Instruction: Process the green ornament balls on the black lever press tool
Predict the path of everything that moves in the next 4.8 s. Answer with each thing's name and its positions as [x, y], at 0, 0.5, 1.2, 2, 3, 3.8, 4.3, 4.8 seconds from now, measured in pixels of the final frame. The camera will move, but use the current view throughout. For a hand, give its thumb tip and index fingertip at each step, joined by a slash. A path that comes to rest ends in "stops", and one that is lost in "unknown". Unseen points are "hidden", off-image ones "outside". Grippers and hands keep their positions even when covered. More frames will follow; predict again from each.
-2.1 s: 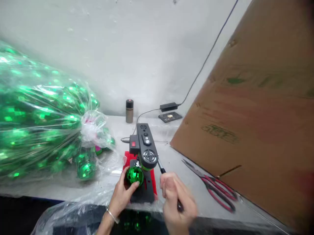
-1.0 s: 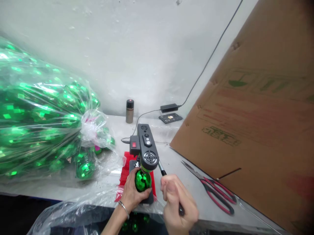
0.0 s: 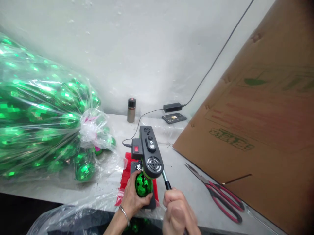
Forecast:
green faceted ornament ball: hidden hidden hidden hidden hidden [108, 151] [126, 178] [138, 181]
black press lever handle: [173, 202] [172, 201] [172, 201] [167, 200] hidden [172, 199] [177, 198] [177, 201]
left hand: [148, 193]/[140, 172] [148, 194]/[141, 172] [148, 194]/[140, 172] [148, 193]/[140, 172] [121, 189]/[125, 182] [111, 146]/[107, 144] [120, 170]/[120, 167] [140, 186]/[132, 169]
right hand: [175, 200]/[167, 221] [176, 202]/[165, 221] [176, 202]/[165, 219] [167, 206]/[160, 224] unknown

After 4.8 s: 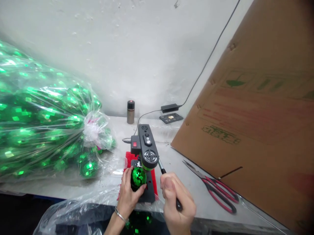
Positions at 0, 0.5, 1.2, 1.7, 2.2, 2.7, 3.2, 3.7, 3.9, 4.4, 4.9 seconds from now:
green faceted ornament ball: [138, 178] [143, 180] [144, 182] stops
left hand: [141, 182]/[133, 167] [146, 186]/[138, 168] [148, 188]/[141, 169] stops
right hand: [165, 179]/[161, 195] [165, 181]/[160, 195] [166, 184]/[163, 203] [168, 184]/[164, 206] [168, 184]/[163, 205] [169, 186]/[162, 205] [170, 186]/[163, 204] [170, 187]/[162, 205] stops

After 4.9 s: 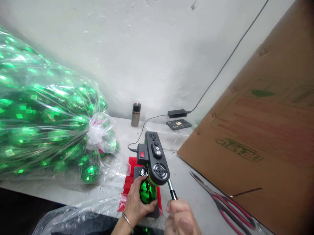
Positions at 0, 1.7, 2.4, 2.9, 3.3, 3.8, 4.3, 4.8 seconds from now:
green faceted ornament ball: hidden hidden [113, 168] [119, 187] [122, 188] [141, 187] [146, 189] [147, 190]
black press lever handle: [178, 209] [179, 204] [179, 207] [182, 209] [185, 207] [186, 207] [185, 208] [181, 210]
left hand: [151, 200]/[145, 178] [119, 187]/[124, 182] [109, 161]/[111, 160] [118, 186]/[113, 175] [120, 185]/[121, 177] [145, 196]/[136, 174] [148, 198]/[143, 176] [151, 203]/[144, 176]
right hand: [180, 211]/[171, 227] [180, 201]/[171, 228] [179, 203]/[173, 227] [177, 201]/[172, 221] [179, 194]/[177, 219] [181, 195]/[177, 217] [180, 197]/[174, 218] [183, 205]/[176, 234]

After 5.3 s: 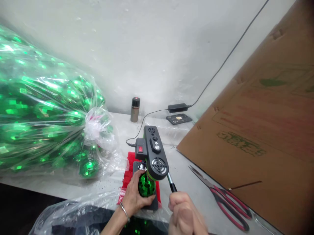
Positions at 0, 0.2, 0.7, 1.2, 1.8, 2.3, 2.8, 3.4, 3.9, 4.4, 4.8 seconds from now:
green faceted ornament ball: [146, 185] [146, 186] [146, 186] [147, 185] [147, 186] [147, 185] [147, 185] outside hidden hidden hidden
green faceted ornament ball: hidden hidden hidden hidden hidden hidden hidden hidden hidden [111, 158] [125, 179]
left hand: [151, 196]/[144, 172] [150, 197]/[144, 172] [150, 197]/[144, 172] [150, 197]/[145, 172] [150, 197]/[145, 172] [151, 197]/[145, 172] [150, 196]/[144, 171] [129, 234]/[131, 218] [110, 138]/[106, 135] [114, 158]/[110, 150] [119, 169]/[123, 171]
right hand: [180, 201]/[174, 229] [181, 200]/[174, 228] [183, 203]/[172, 229] [181, 202]/[171, 227] [177, 204]/[168, 223] [175, 204]/[166, 224] [184, 191]/[175, 215] [178, 196]/[173, 220] unknown

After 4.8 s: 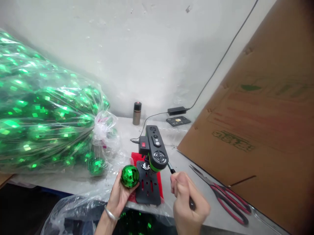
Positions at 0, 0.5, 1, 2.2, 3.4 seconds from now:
green faceted ornament ball: [130, 176] [140, 177] [149, 183] [150, 184] [151, 185]
black press lever handle: [181, 185] [181, 188] [180, 189] [177, 190] [174, 195]
left hand: [124, 167]/[128, 169] [142, 178]/[133, 169] [153, 190]/[144, 172] [153, 191]/[146, 174] [154, 190]/[147, 173]
right hand: [176, 175]/[173, 195] [176, 179]/[173, 196] [176, 182]/[172, 197] [180, 189]/[172, 208] [180, 196]/[168, 211]

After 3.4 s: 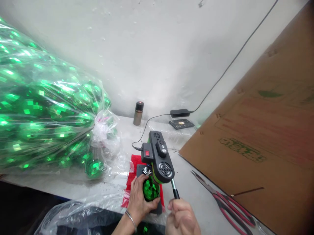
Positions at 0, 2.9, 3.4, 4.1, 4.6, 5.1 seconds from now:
green faceted ornament ball: hidden hidden hidden hidden [111, 156] [111, 165]
black press lever handle: [180, 208] hidden [187, 196] stops
clear plastic bag of green ornaments: [53, 109] [53, 109] outside [7, 115] outside [60, 124]
left hand: [154, 195]/[147, 177] [107, 152]/[113, 147] [108, 153]/[110, 153] [77, 162]/[90, 151] [107, 157]/[113, 151] [114, 166]/[111, 155]

